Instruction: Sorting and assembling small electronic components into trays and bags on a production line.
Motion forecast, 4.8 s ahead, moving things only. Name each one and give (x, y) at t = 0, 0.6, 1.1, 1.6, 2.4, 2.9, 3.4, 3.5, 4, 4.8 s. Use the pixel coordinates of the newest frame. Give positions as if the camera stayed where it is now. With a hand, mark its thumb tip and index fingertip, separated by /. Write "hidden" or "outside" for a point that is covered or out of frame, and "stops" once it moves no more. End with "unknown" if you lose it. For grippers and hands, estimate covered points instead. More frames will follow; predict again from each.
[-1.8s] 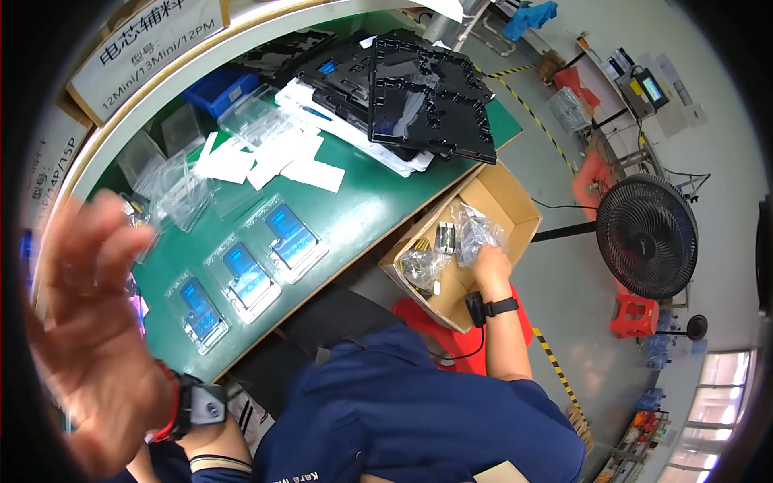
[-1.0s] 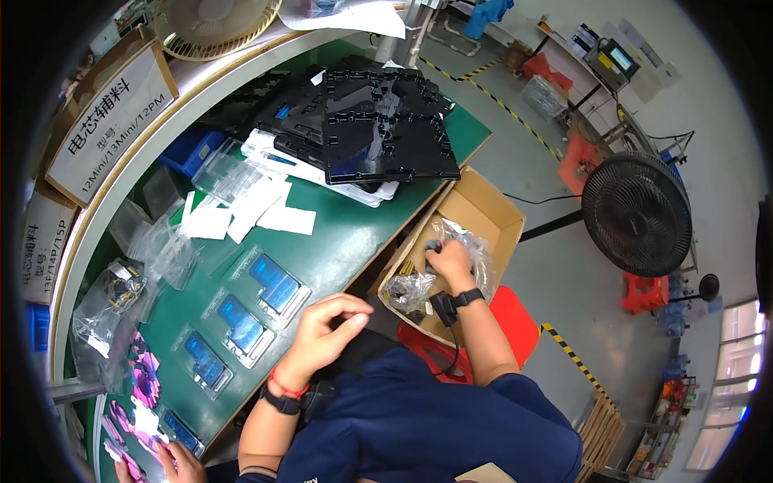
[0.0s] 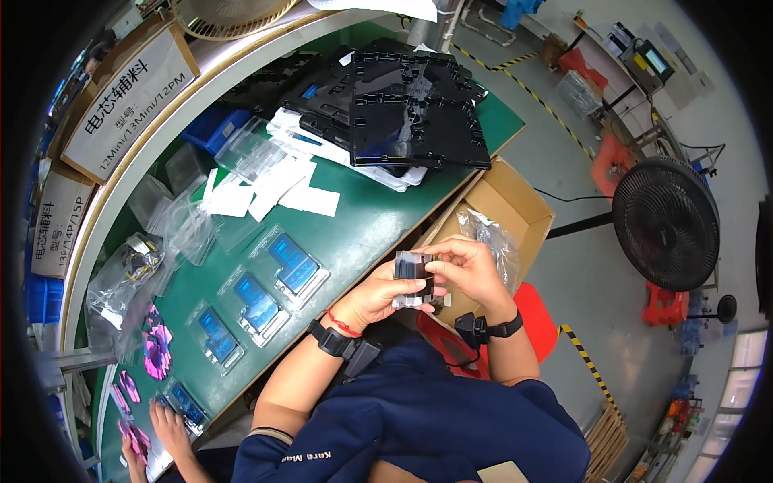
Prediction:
banded bundle of black adhesive strips: (412, 279) (407, 289) (380, 289) (367, 222) (348, 224) stops
small stack of black adhesive strips: hidden hidden (430, 238) (424, 236) (322, 280) (308, 283) (295, 286) (298, 286) (286, 299) (258, 308)
left hand: (424, 283)/(436, 261) (417, 294)/(430, 263) (397, 304)/(410, 267) (386, 222)/(376, 199) (328, 281)/(335, 266) (330, 238)/(329, 234) (283, 296)/(295, 288) (285, 296)/(292, 287) (287, 303)/(283, 295) (257, 310)/(255, 304)
right hand: (430, 269)/(422, 255) (430, 275)/(436, 272) (448, 229)/(451, 232) (441, 220)/(441, 213) (326, 271)/(333, 267) (309, 284)/(305, 283) (312, 268)/(317, 269) (315, 268)/(321, 262) (297, 287)/(302, 285) (272, 294)/(268, 287)

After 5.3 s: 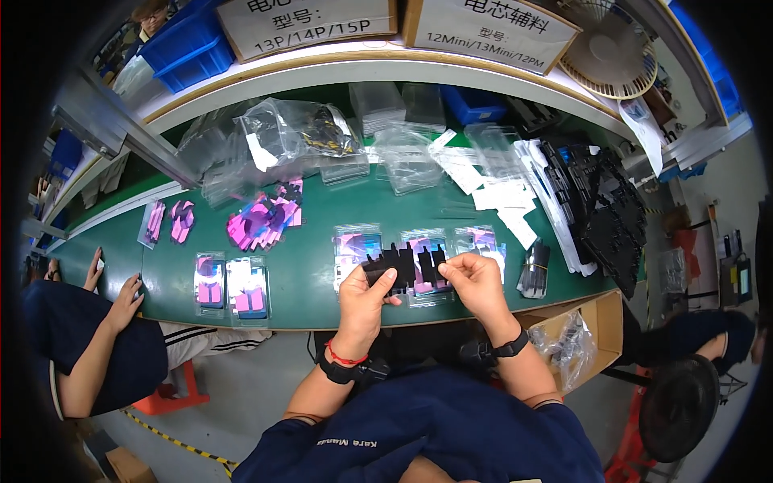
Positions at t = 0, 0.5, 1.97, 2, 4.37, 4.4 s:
small stack of black adhesive strips: (402, 266) (382, 275) (256, 313) (252, 317) hidden hidden
left hand: (391, 271)/(390, 263) (383, 278)/(382, 269) (263, 310)/(262, 303) (255, 313)/(253, 306) (506, 347)/(512, 343) (505, 346)/(510, 344)
right hand: (438, 269)/(440, 270) (401, 272)/(400, 277) (292, 287)/(302, 289) (286, 286)/(296, 287) (527, 351)/(526, 350) (526, 352)/(526, 351)

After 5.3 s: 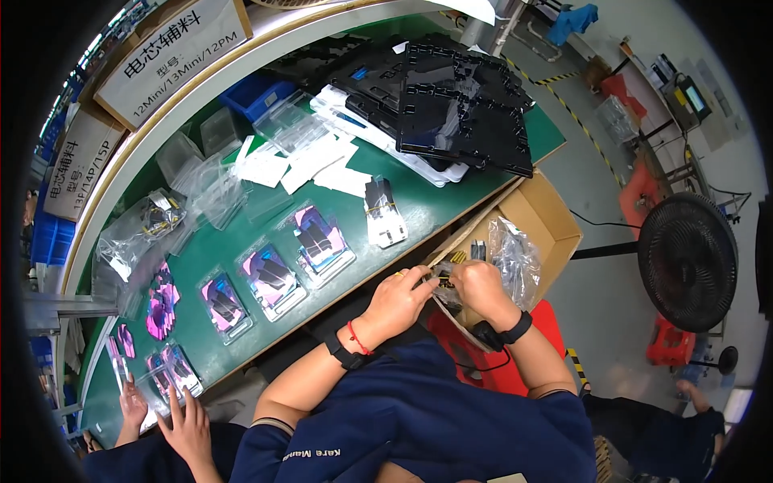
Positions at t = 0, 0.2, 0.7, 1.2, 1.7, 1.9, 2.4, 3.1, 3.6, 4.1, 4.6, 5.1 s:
bunch of small yellow screwdrivers: hidden hidden (468, 281) (428, 261) (263, 299) (233, 321) (205, 362) (197, 388) (208, 414) (209, 406) (212, 397) (214, 388)
clear bag of small screwdrivers: (446, 283) (449, 284) (462, 290) (457, 281) stops
left hand: (428, 296)/(433, 285) (430, 293)/(434, 280) (463, 296)/(464, 287) (414, 265)/(425, 272) (271, 306)/(277, 309) (239, 328)/(247, 327) (210, 365)/(213, 358) (201, 392)/(201, 387) (210, 417)/(211, 412) (210, 402)/(211, 394) (207, 400)/(207, 391) (222, 393)/(223, 389)
right hand: (456, 280)/(459, 281) (465, 284)/(469, 284) (471, 288)/(473, 284) (441, 254)/(445, 254) (261, 292)/(264, 289) (229, 313)/(228, 307) (195, 352)/(193, 349) (185, 361)/(184, 359) (184, 384)/(177, 383) (198, 377)/(194, 375) (209, 377)/(205, 376) (213, 391)/(205, 382)

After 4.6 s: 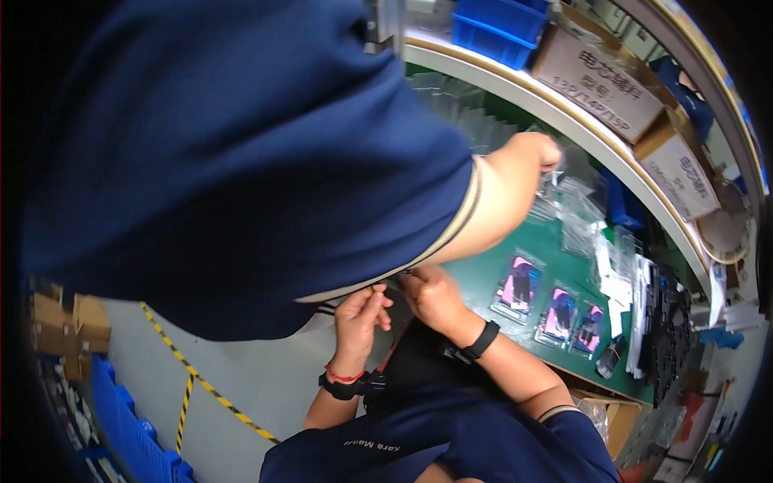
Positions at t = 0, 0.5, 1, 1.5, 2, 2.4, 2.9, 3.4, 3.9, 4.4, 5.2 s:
clear blister tray with blue battery: (588, 330) (588, 330) (588, 330) (588, 330) (588, 330) (588, 330) (588, 330) (588, 330) (588, 330) (595, 327) (612, 339)
bunch of small yellow screwdrivers: (387, 300) (409, 302) (468, 323) (479, 318) (538, 341) (532, 329) (534, 335) (535, 332) (541, 339) hidden hidden
clear bag of small screwdrivers: (573, 416) (573, 416) (573, 416) (573, 416) (573, 416) (582, 410) (579, 413) (600, 415) stops
left hand: (377, 294)/(383, 287) (406, 312)/(407, 309) (461, 320)/(464, 321) (474, 321)/(475, 319) (533, 343)/(533, 340) (528, 334)/(531, 331) (530, 339)/(530, 336) (533, 337)/(535, 332) (529, 345)/(530, 345) (552, 360)/(566, 346) (543, 361)/(557, 349)
right hand: (406, 286)/(406, 281) (411, 306)/(411, 290) (489, 330)/(489, 329) (513, 326)/(520, 315) (608, 413)/(609, 413) (572, 418)/(572, 417) (564, 418)/(564, 414) (574, 424)/(577, 421) (575, 358)/(578, 355) (577, 351)/(587, 337) (640, 380)/(653, 366)

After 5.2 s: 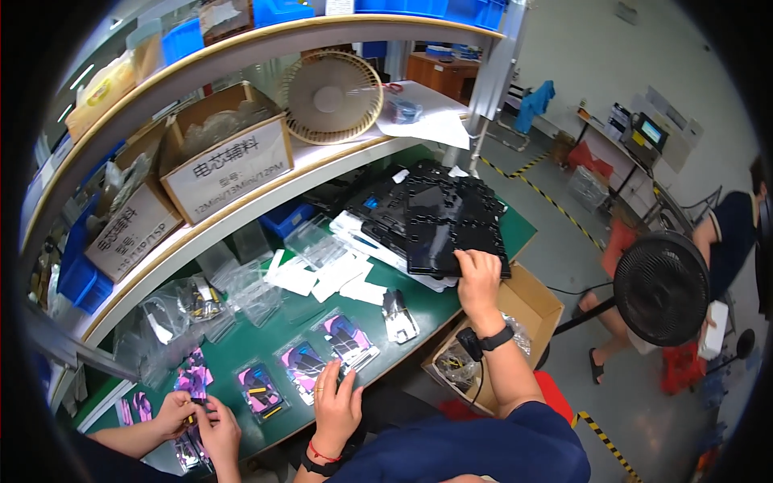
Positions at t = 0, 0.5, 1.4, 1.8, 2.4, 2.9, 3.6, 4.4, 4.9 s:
clear blister tray with blue battery: (347, 339) (347, 339) (347, 339) (347, 339) (344, 341) (335, 346) (290, 389) (244, 424) (217, 436)
clear blister tray with blue battery: (303, 367) (303, 367) (303, 367) (303, 367) (303, 367) (303, 367) (256, 414) (221, 447) (199, 455)
clear blister tray with blue battery: (261, 391) (261, 391) (261, 391) (261, 391) (261, 391) (256, 389) (226, 428) (194, 452) (174, 461)
clear blister tray with blue battery: (206, 440) (206, 440) (206, 440) (206, 440) (206, 440) (206, 440) (204, 444) (180, 458) (162, 467)
clear blister tray with blue battery: (182, 447) (182, 447) (182, 447) (182, 447) (182, 447) (182, 447) (182, 447) (157, 466) hidden
empty black plastic tray: (454, 225) (497, 221) hidden hidden hidden hidden hidden hidden hidden
left hand: (356, 391)/(350, 374) (355, 398)/(351, 387) (352, 422)/(350, 414) (364, 422)/(362, 414) (347, 403)/(326, 386) (321, 393)/(273, 381) (264, 427)/(225, 427) (197, 458)/(178, 463) (193, 477)/(180, 479)
right hand: (468, 271)/(458, 251) (520, 263)/(513, 246) (308, 216)/(315, 206) (373, 258)/(375, 241) (366, 339)/(370, 313) (356, 341)/(356, 316) (310, 374)/(308, 348) (267, 419)/(260, 391) (229, 437)/(226, 415)

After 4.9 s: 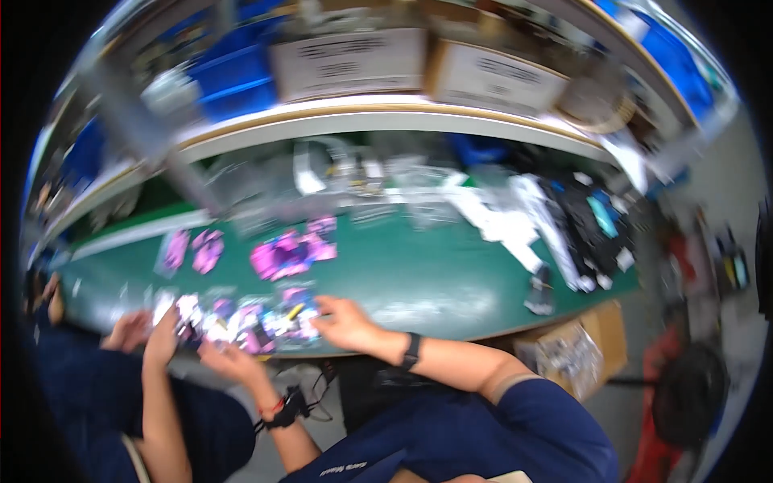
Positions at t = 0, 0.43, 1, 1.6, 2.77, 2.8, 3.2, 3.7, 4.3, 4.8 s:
clear blister tray with blue battery: (220, 320) (236, 315) stops
black tray with two batteries and teal note: (598, 223) (598, 223) (598, 223) (598, 223) (613, 251) (613, 255) (563, 293) (546, 299) (548, 299) (553, 256)
left hand: (223, 343)/(204, 338) (321, 342)/(295, 321) (460, 330)/(465, 315) (470, 334)/(472, 323) (473, 326)/(474, 317) (473, 323)/(474, 313) (481, 283)/(492, 275) (473, 304)/(487, 300) (473, 300)/(485, 295) (486, 286)/(501, 281)
right hand: (309, 323)/(314, 297) (476, 305)/(501, 273) (536, 308)/(557, 291) (597, 310)/(606, 308) (624, 291)/(630, 275) (625, 296)/(630, 277) (600, 317)/(591, 285) (588, 319)/(575, 287) (596, 309)/(584, 287) (579, 329)/(574, 313)

